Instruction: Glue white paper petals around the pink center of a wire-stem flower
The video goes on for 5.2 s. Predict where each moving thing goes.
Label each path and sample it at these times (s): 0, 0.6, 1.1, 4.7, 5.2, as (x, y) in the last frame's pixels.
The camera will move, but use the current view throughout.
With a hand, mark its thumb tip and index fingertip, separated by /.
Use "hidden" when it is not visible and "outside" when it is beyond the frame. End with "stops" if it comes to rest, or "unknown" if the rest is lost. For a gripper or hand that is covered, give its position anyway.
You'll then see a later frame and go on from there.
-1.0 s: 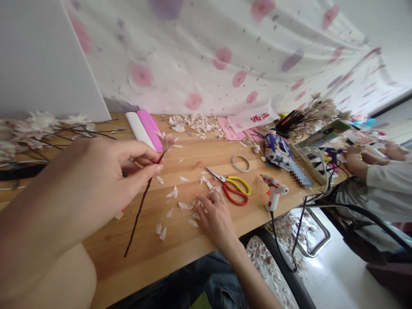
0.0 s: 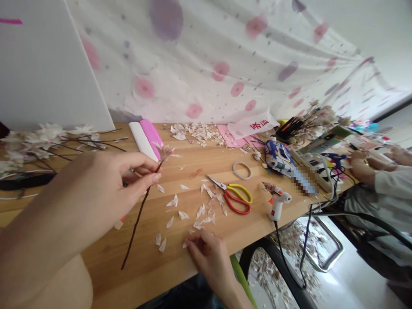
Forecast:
white paper petal: (185, 245) (187, 241) (187, 239) (224, 177) (252, 111)
right hand: (190, 240)/(188, 245) (191, 238)/(188, 242) (190, 239)/(186, 240) (222, 181)/(219, 180) (250, 112)/(254, 124)

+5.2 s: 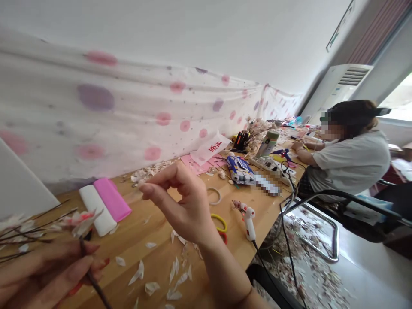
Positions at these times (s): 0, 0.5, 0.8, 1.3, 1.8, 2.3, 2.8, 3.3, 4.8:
pink and white paper flower on a brown wire stem: hidden (123, 204) (118, 208) (121, 209) (125, 211) (129, 211) (123, 205) (139, 207) (137, 204)
white paper petal: (140, 185) (165, 177) (151, 185) (137, 199) (133, 192) (133, 191) (126, 187) hidden hidden
right hand: (137, 187)/(147, 193) (161, 178)/(163, 176) (160, 185)/(153, 188) (154, 194)/(143, 201) (146, 192)/(136, 197) (144, 190)/(137, 189) (141, 188)/(151, 196) (129, 206)/(138, 209) (132, 204)/(140, 202)

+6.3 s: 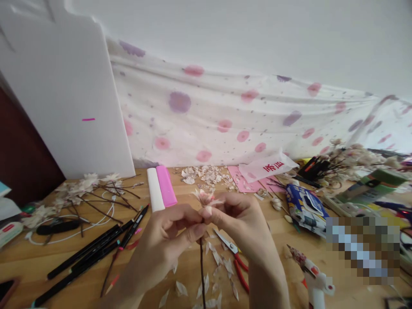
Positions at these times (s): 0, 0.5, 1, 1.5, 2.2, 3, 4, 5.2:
pink and white paper flower on a brown wire stem: (203, 216) (205, 216) (205, 214) (202, 212) (200, 210) (190, 203) (203, 215) (204, 217)
left hand: (208, 222)/(207, 226) (210, 222)/(209, 227) (210, 219)/(208, 217) (208, 213)/(205, 215) (205, 216)/(206, 219) (196, 205)/(193, 206) (210, 224)/(205, 227) (207, 217)/(209, 221)
right hand: (195, 210)/(203, 215) (195, 212)/(205, 221) (195, 212)/(203, 219) (193, 205)/(199, 210) (204, 211)/(207, 206) (209, 196)/(200, 201) (196, 218)/(205, 214) (192, 221)/(203, 216)

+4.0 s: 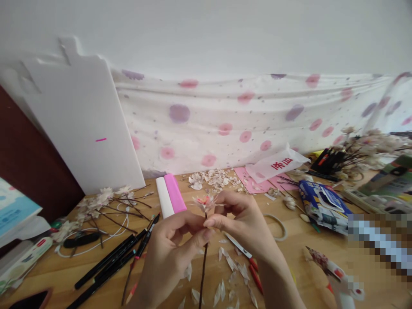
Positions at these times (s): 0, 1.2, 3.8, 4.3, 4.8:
pink and white paper flower on a brown wire stem: (207, 219) (208, 221) (190, 227) (188, 230) (186, 235)
white hot glue gun with red pattern: (340, 279) (340, 279) (342, 285) outside hidden
left hand: (215, 227)/(210, 231) (211, 221)/(214, 225) (173, 225)/(181, 247) (175, 228)/(180, 250) (171, 228)/(178, 253)
right hand: (199, 221)/(208, 218) (197, 226)/(207, 221) (319, 271)/(333, 284) unknown

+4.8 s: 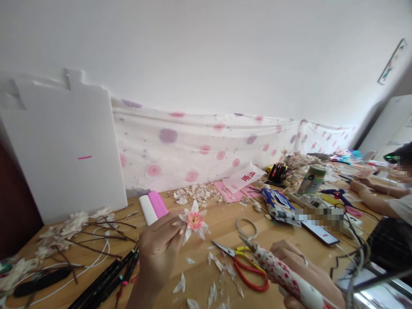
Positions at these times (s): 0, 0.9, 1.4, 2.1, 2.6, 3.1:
pink and white paper flower on a brown wire stem: (192, 224) (208, 235) stops
white hot glue gun with red pattern: (286, 277) (274, 284) (270, 281) stops
left hand: (180, 221)/(188, 237) (223, 246)/(213, 244) (223, 247)/(221, 250) (221, 245)/(218, 246) stops
right hand: (281, 293)/(270, 279) (264, 286)/(270, 283) (241, 270)/(267, 279) stops

